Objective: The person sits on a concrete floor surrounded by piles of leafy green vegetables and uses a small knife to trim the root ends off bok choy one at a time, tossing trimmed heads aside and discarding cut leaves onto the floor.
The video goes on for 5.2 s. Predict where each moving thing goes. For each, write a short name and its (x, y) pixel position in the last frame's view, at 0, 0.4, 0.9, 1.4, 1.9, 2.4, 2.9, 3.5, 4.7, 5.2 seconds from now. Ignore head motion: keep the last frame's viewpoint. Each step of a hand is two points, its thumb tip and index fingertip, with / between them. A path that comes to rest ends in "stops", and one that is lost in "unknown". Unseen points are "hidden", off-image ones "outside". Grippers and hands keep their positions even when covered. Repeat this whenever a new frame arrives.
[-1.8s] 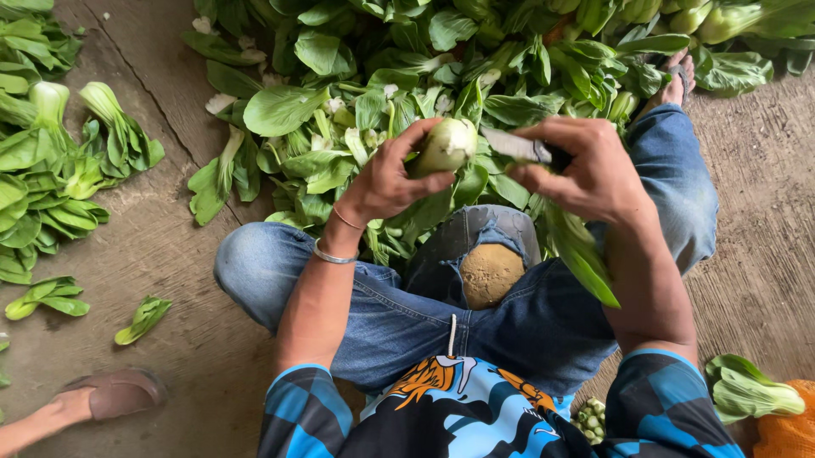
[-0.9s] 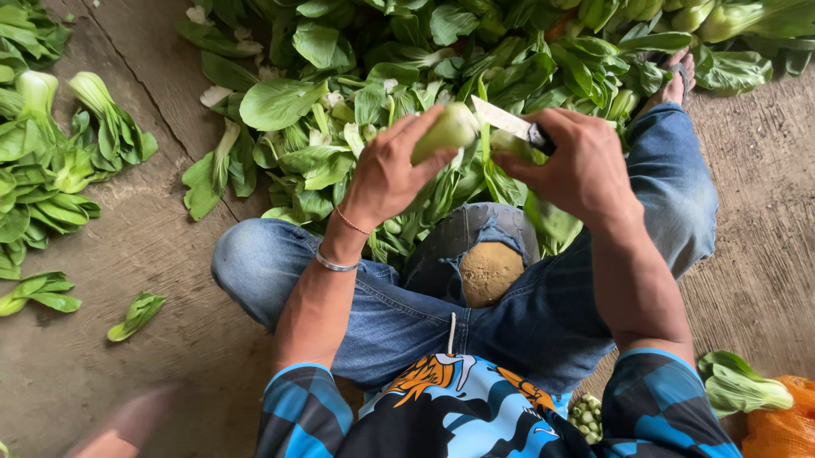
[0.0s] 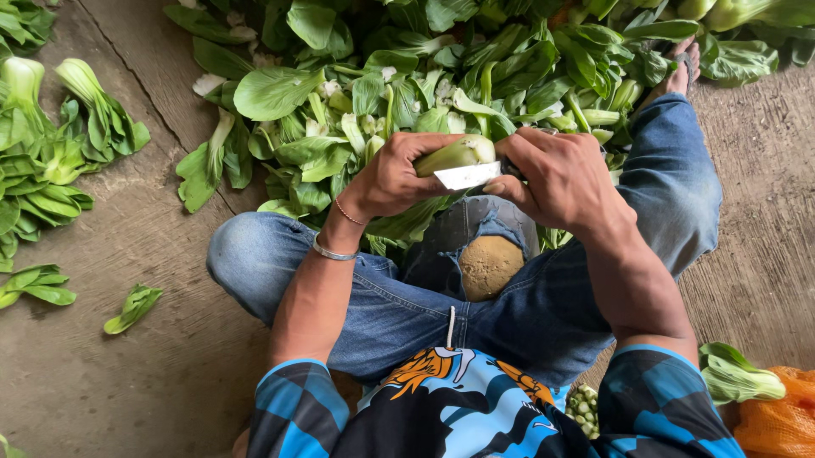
small knife with black handle: (486, 173) (486, 178) (525, 114) (497, 140) (555, 100) (542, 98) (480, 33) outside (509, 178) (480, 159)
slender bok choy head: (455, 156) (448, 170) (447, 120) (464, 114) (394, 86) hidden hidden hidden hidden hidden
round pale bok choy head: hidden hidden hidden hidden hidden hidden hidden hidden (359, 61) (432, 115)
left hand: (458, 193)/(472, 141) (453, 214)/(472, 164) (461, 153)/(444, 95) (456, 138)/(457, 110) (400, 77)/(354, 75) (60, 163)/(56, 117) (191, 73)/(183, 58) (244, 62)/(239, 53) (398, 88)/(355, 32) (465, 155)/(427, 79)
right hand: (483, 184)/(504, 157) (489, 187)/(518, 159) (538, 130)/(557, 102) (501, 154)/(501, 129) (574, 116)/(585, 82) (541, 123)/(562, 96) (482, 37)/(490, 28) outside (482, 201)/(478, 146) (486, 173)/(505, 141)

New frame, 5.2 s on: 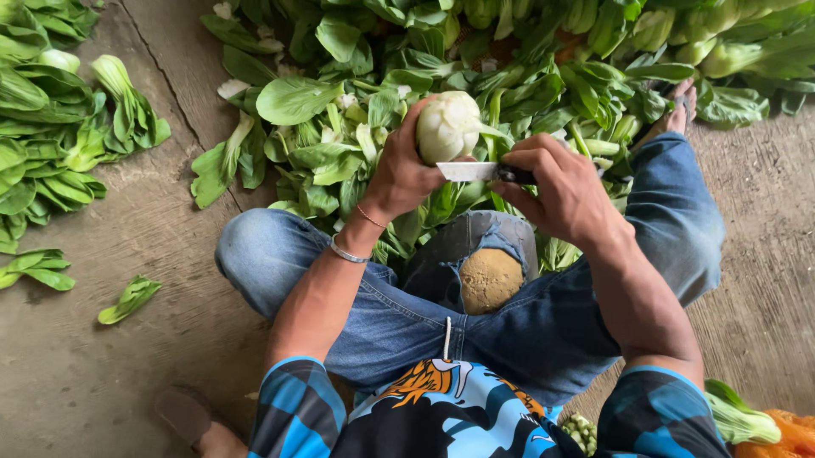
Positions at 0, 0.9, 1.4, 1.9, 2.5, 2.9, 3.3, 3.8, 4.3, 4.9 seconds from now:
small knife with black handle: (490, 172) (491, 166) (517, 139) (505, 180) (495, 198) (575, 125) (468, 186) (483, 179) (507, 180) (532, 149)
round pale bok choy head: (447, 129) (457, 137) (464, 174) (456, 151) (468, 177) (463, 183) (457, 147) (459, 148) (465, 178) (448, 138)
left hand: (475, 169)/(444, 96) (482, 180)/(452, 109) (483, 216)/(477, 146) (474, 199)/(464, 126) (472, 223)/(481, 158) (475, 230)/(478, 153) (475, 187)/(442, 118) (477, 185)/(446, 121) (476, 212)/(457, 145) (454, 166)/(448, 97)
right hand: (495, 186)/(515, 155) (495, 184)/(517, 149) (535, 146)/(556, 130) (519, 195)/(534, 162) (506, 214)/(520, 178) (571, 139)/(586, 126) (477, 206)/(498, 168) (488, 198)/(510, 167) (514, 184)/(538, 165) (537, 158)/(556, 143)

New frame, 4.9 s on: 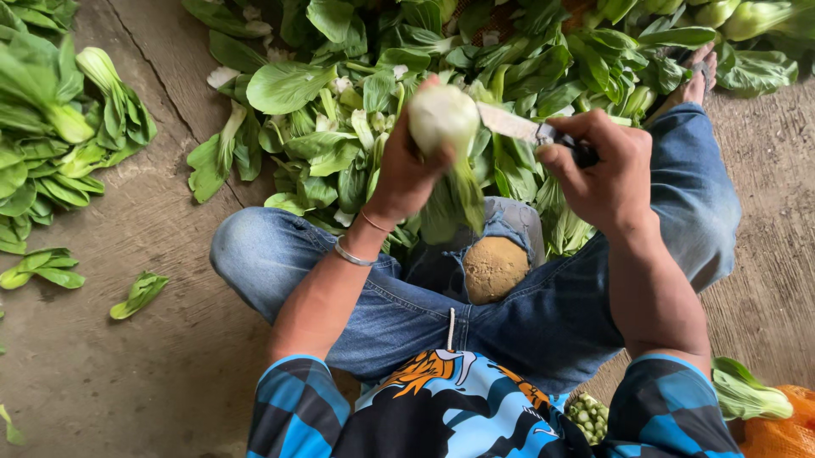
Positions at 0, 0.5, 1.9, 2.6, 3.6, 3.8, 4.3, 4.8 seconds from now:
small knife with black handle: (535, 132) (595, 52) outside outside (571, 121) (498, 140) (532, 96) (515, 103)
round pale bok choy head: (443, 125) (464, 139) hidden hidden hidden hidden hidden hidden
plump bok choy head: hidden hidden hidden outside (352, 51) (403, 72) (483, 103) (464, 122)
left hand: (449, 157)/(443, 79) (450, 116)/(455, 116) (247, 56)/(246, 44) (361, 44)/(372, 40) (401, 89)/(334, 15) (440, 121)/(392, 41) (501, 183)/(448, 82) (473, 175)/(434, 105)
right hand: (540, 142)/(561, 124) (609, 82)/(607, 88) (382, 15)/outside outside (568, 145)/(591, 100) (513, 156)/(537, 116) (473, 142)/(510, 77) (483, 162)/(502, 101)

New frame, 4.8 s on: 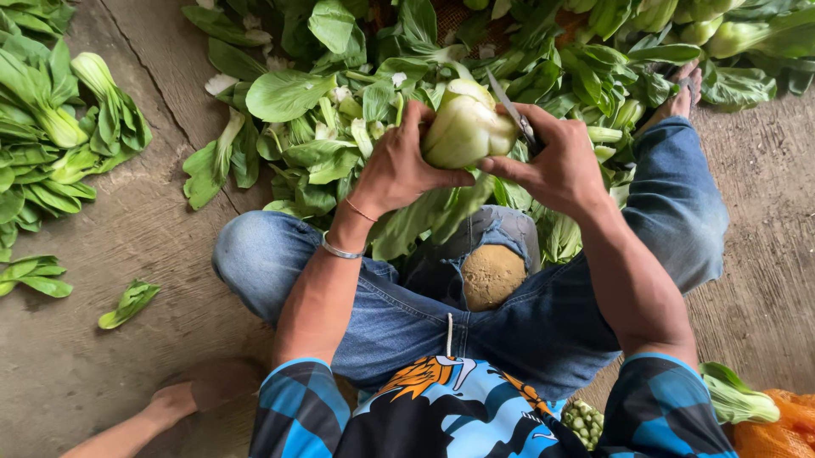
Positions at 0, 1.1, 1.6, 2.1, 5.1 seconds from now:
small knife with black handle: (514, 114) (490, 177) (495, 194) (557, 106) hidden
plump bok choy head: (465, 132) (455, 146) (458, 168) (472, 207) hidden
left hand: (473, 184)/(436, 116) (470, 182)/(455, 122) (466, 192)/(460, 138) (476, 236)/(481, 172) (325, 63)/(313, 55)
right hand: (483, 172)/(501, 112) (505, 193)/(513, 164) (512, 200)/(518, 184) (566, 117)/(579, 105) unknown

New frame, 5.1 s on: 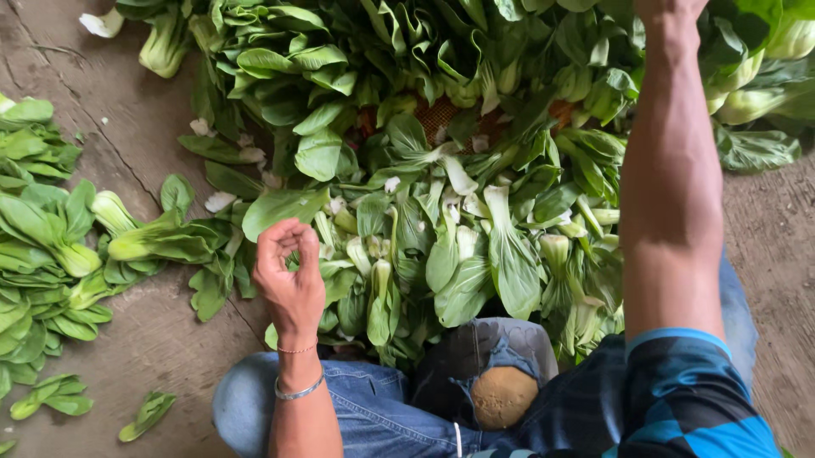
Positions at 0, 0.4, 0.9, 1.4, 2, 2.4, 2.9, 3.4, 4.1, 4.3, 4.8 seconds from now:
small knife with black handle: hidden hidden hidden hidden (638, 169) (620, 274) (530, 302) (507, 294) (582, 249) (604, 235) (517, 338)
large leafy bok choy head: hidden hidden hidden outside (555, 249) (530, 304) (472, 307) (468, 288) (486, 314) (459, 292) (455, 305)
left hand: (310, 232)/(298, 223) (364, 242)/(345, 221) (393, 265)/(372, 233) (395, 254)/(377, 224) (423, 318)/(418, 256) (229, 270)/(306, 263) (496, 365)/(467, 264) (482, 344)/(457, 262) (496, 366)/(472, 272) (466, 320)/(426, 264) (461, 305)/(408, 291)

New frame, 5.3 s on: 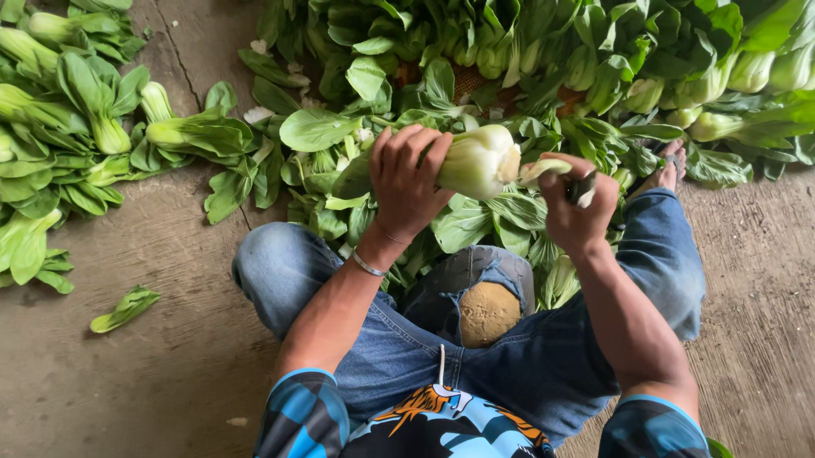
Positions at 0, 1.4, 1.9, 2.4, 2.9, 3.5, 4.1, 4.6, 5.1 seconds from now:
small knife with black handle: (583, 188) (511, 195) (525, 199) (570, 145) (523, 163) (338, 79) (469, 118) (564, 74) (489, 5)
large leafy bok choy head: (474, 163) (480, 181) (480, 205) (480, 188) (479, 179) (288, 129) hidden hidden hidden
left hand: (458, 165)/(444, 133) (488, 218)/(471, 160) (487, 240)/(487, 186) (494, 235)/(476, 160) (491, 169)/(503, 175) (535, 321)/(522, 293) (515, 321)/(511, 288) (500, 311)/(497, 276) (497, 289)/(493, 261)
right hand: (545, 174)/(546, 159) (521, 209)/(531, 194) (534, 198)/(545, 195) (573, 141)/(576, 138) (508, 183)/(508, 157) (339, 118)/(335, 96) (462, 140)/(478, 130) (559, 78)/(570, 71) (494, 24)/(497, 2)

